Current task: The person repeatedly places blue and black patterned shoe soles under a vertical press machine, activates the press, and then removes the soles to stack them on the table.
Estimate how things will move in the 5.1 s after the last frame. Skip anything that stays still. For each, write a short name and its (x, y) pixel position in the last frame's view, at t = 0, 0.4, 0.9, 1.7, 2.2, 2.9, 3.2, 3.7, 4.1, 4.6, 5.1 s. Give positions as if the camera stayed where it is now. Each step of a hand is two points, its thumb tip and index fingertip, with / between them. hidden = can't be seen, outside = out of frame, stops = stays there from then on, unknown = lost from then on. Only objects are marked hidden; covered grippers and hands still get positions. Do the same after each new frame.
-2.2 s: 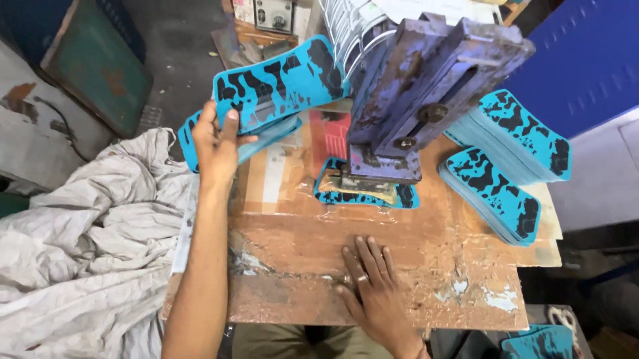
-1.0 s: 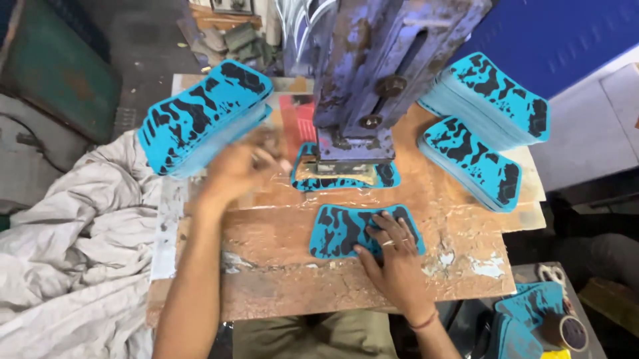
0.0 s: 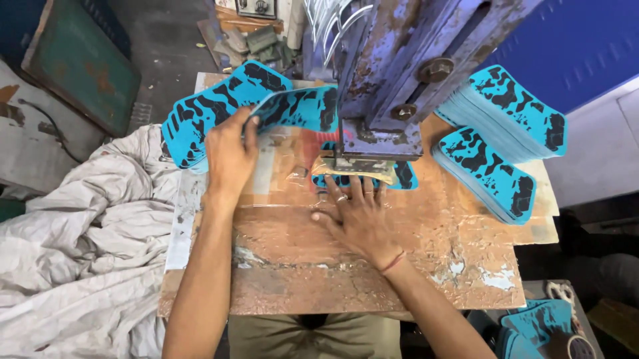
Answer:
blue and black patterned sole: (298, 107) (275, 76) (270, 69) (232, 99) (232, 99) (232, 99) hidden hidden hidden hidden hidden
blue and black patterned sole: (364, 177) (364, 178) (364, 178) (364, 178) (367, 176) (286, 100) (275, 75) (274, 74) (248, 93) (242, 102) (242, 102)
blue and black patterned sole: (487, 170) (487, 170) (487, 170) (389, 227) (378, 230) (362, 175) (367, 179) (367, 179) (367, 179) (367, 179) (370, 173)
blue and black patterned sole: hidden hidden hidden (494, 170) (494, 170) (494, 170) (494, 170) (494, 170) (494, 170) (499, 165) (372, 228)
left hand: (255, 119)/(256, 112) (228, 101)/(232, 90) (226, 99)/(229, 96) (271, 123)/(263, 113) (328, 183)/(323, 161) (246, 105)/(249, 96) (224, 100)/(221, 85) (223, 100)/(220, 88) (210, 103)/(205, 82) (305, 154)/(300, 118) (332, 178)/(329, 150)
right hand: (315, 218)/(329, 176) (327, 239)/(336, 199) (347, 275)/(351, 237) (368, 253)/(379, 231) (343, 265)/(358, 230) (311, 220)/(324, 176) (324, 236)/(332, 194) (348, 272)/(353, 236) (485, 188)/(507, 165) (498, 186)/(501, 183) (344, 263)/(352, 242)

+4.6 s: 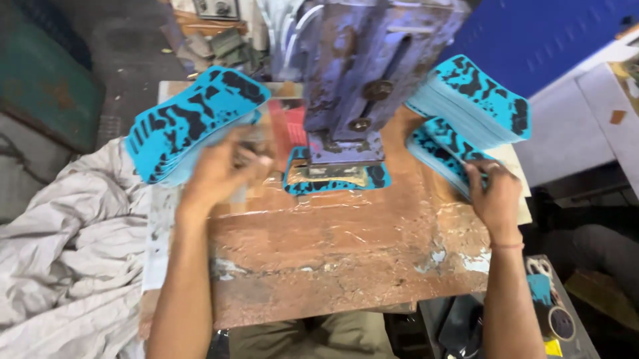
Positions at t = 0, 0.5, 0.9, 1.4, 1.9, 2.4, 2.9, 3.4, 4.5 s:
blue and black patterned sole: (336, 181) (337, 173) (276, 138) (231, 87) (222, 84) (205, 105) (194, 119) (194, 119) hidden
blue and black patterned sole: (457, 152) (341, 229) (336, 208) (330, 178) (335, 182) (335, 182) (335, 182) (333, 175) (229, 91)
blue and black patterned sole: hidden (448, 158) (448, 158) (448, 158) (448, 158) (451, 161) (358, 237) (340, 240) (335, 184)
left hand: (265, 163)/(256, 127) (297, 183)/(291, 156) (246, 157)/(247, 146) (181, 115)/(182, 101) (175, 113)/(178, 105) (166, 131)/(150, 105) (281, 182)/(268, 175) (295, 186)/(290, 175) (179, 119)/(183, 108)
right hand: (459, 172)/(461, 169) (317, 267)/(322, 245) (301, 277)/(306, 228) (290, 230)/(297, 188) (318, 273)/(320, 234) (445, 186)/(466, 163) (356, 268)/(365, 236) (299, 311)/(308, 260) (321, 278)/(323, 238)

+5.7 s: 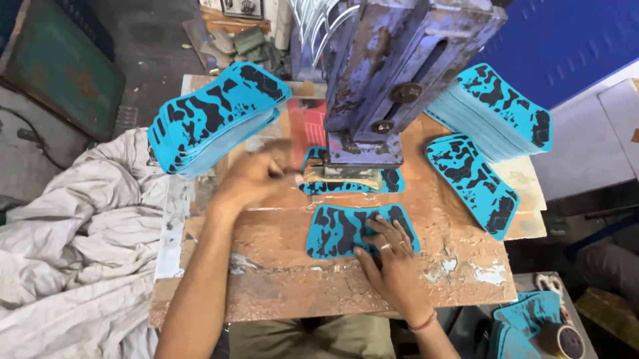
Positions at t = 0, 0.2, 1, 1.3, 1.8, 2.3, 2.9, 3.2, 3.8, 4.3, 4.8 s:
blue and black patterned sole: (351, 182) (350, 178) (320, 169) (282, 112) (250, 75) (247, 76) (229, 77) (217, 103) (217, 103) (217, 103) hidden
blue and black patterned sole: (361, 231) (356, 230) (359, 236) (349, 175) (348, 178) (348, 178) (348, 178) (348, 178) (351, 176) (285, 106) (235, 93)
blue and black patterned sole: (473, 183) (473, 183) (473, 183) (473, 183) (473, 183) (473, 183) (471, 169) (360, 239) (354, 233) (353, 183) (351, 179)
left hand: (298, 176)/(288, 141) (309, 188)/(295, 158) (287, 171)/(294, 157) (243, 119)/(245, 114) (202, 103)/(207, 94) (198, 103)/(203, 94) (187, 101)/(189, 92) (214, 114)/(191, 88) (312, 180)/(314, 168) (253, 132)/(253, 126) (189, 110)/(189, 96)
right hand: (357, 251)/(365, 239) (351, 247)/(359, 237) (322, 304)/(328, 255) (304, 219)/(314, 173) (316, 246)/(321, 205) (331, 271)/(334, 235) (466, 199)/(472, 189) (356, 264)/(366, 243) (312, 294)/(323, 249) (307, 228)/(319, 184) (316, 251)/(321, 210)

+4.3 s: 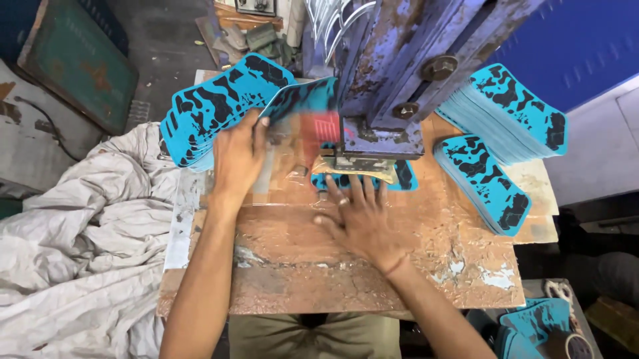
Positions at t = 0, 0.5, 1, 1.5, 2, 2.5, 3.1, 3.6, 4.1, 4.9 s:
blue and black patterned sole: (300, 99) (250, 83) (238, 83) (231, 89) (231, 89) (231, 89) (231, 89) hidden hidden hidden
blue and black patterned sole: (364, 178) (363, 174) (363, 174) (363, 174) (363, 174) (366, 170) (295, 115) (256, 69) (253, 59) (232, 86)
blue and black patterned sole: (486, 182) (486, 182) (486, 182) (483, 170) (390, 213) (371, 231) (360, 171) stops
left hand: (265, 124)/(266, 118) (204, 99)/(204, 85) (187, 103)/(186, 96) (185, 106)/(162, 87) (317, 179)/(304, 143) (326, 179)/(319, 174) (260, 115)/(265, 99) (206, 94)/(194, 77) (201, 87)/(191, 70) (186, 91)/(156, 71)
right hand: (316, 223)/(330, 178) (325, 246)/(331, 205) (351, 266)/(355, 230) (476, 201)/(490, 189) (399, 252)/(401, 244) (320, 282)/(339, 238) (315, 213)/(325, 171) (323, 231)/(330, 190) (343, 262)/(347, 226) (488, 197)/(496, 191)

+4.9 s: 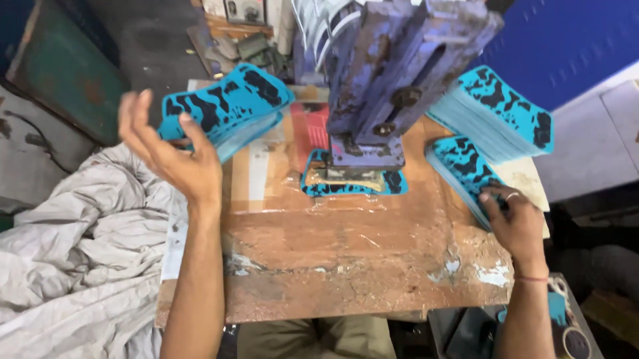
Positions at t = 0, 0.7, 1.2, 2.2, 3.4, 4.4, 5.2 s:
blue and black patterned sole: (353, 183) (354, 177) (275, 109) (235, 77) (212, 107) hidden hidden
blue and black patterned sole: (471, 176) (355, 239) (355, 183) (355, 176) (352, 179) (243, 85) (225, 98)
blue and black patterned sole: hidden (472, 180) (472, 180) (467, 162) (360, 234) (355, 186) (355, 186)
left hand: (177, 113)/(147, 97) (319, 188)/(315, 168) (243, 128)/(245, 118) (183, 108)/(187, 99) (313, 189)/(308, 169) (195, 113)/(200, 113) (179, 120)/(140, 94)
right hand: (479, 200)/(487, 194) (312, 299)/(324, 254) (309, 228)/(320, 187) (462, 187)/(486, 170) (319, 302)/(328, 251) (328, 271)/(333, 230) (463, 196)/(479, 182)

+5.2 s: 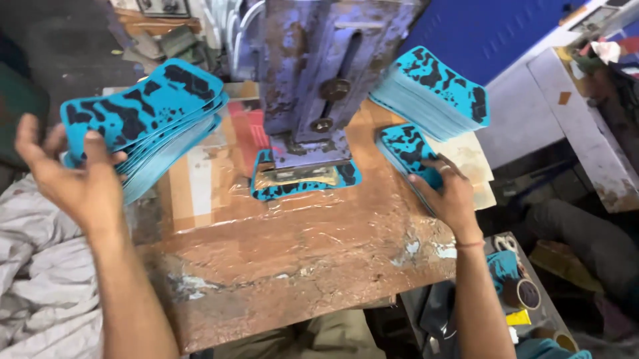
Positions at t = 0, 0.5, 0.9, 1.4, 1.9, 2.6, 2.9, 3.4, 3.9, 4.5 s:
blue and black patterned sole: (306, 182) (306, 182) (308, 173) (216, 123) (153, 97) (134, 95) (138, 117) (138, 117) (138, 117) hidden
blue and black patterned sole: (414, 160) (331, 230) (322, 226) (308, 185) (304, 180) (304, 180) (304, 180) (308, 185) (302, 190) (154, 84)
blue and black patterned sole: hidden (386, 180) (386, 180) (386, 180) (386, 180) (386, 180) (401, 166) (308, 238) (310, 250) (298, 180)
left hand: (88, 139)/(30, 115) (255, 189)/(239, 169) (273, 190)/(270, 163) (189, 148)/(191, 142) (105, 129)/(108, 114) (97, 134)/(103, 128) (104, 138)/(64, 120) (263, 201)/(243, 164) (268, 206)/(272, 179) (116, 127)/(123, 127)
right hand: (412, 178)/(425, 162) (323, 259)/(331, 237) (287, 287)/(294, 240) (271, 246)/(271, 198) (280, 262)/(279, 219) (396, 184)/(421, 156) (417, 183)/(426, 170) (320, 253)/(327, 238) (288, 319)/(291, 268) (260, 237)/(264, 193)

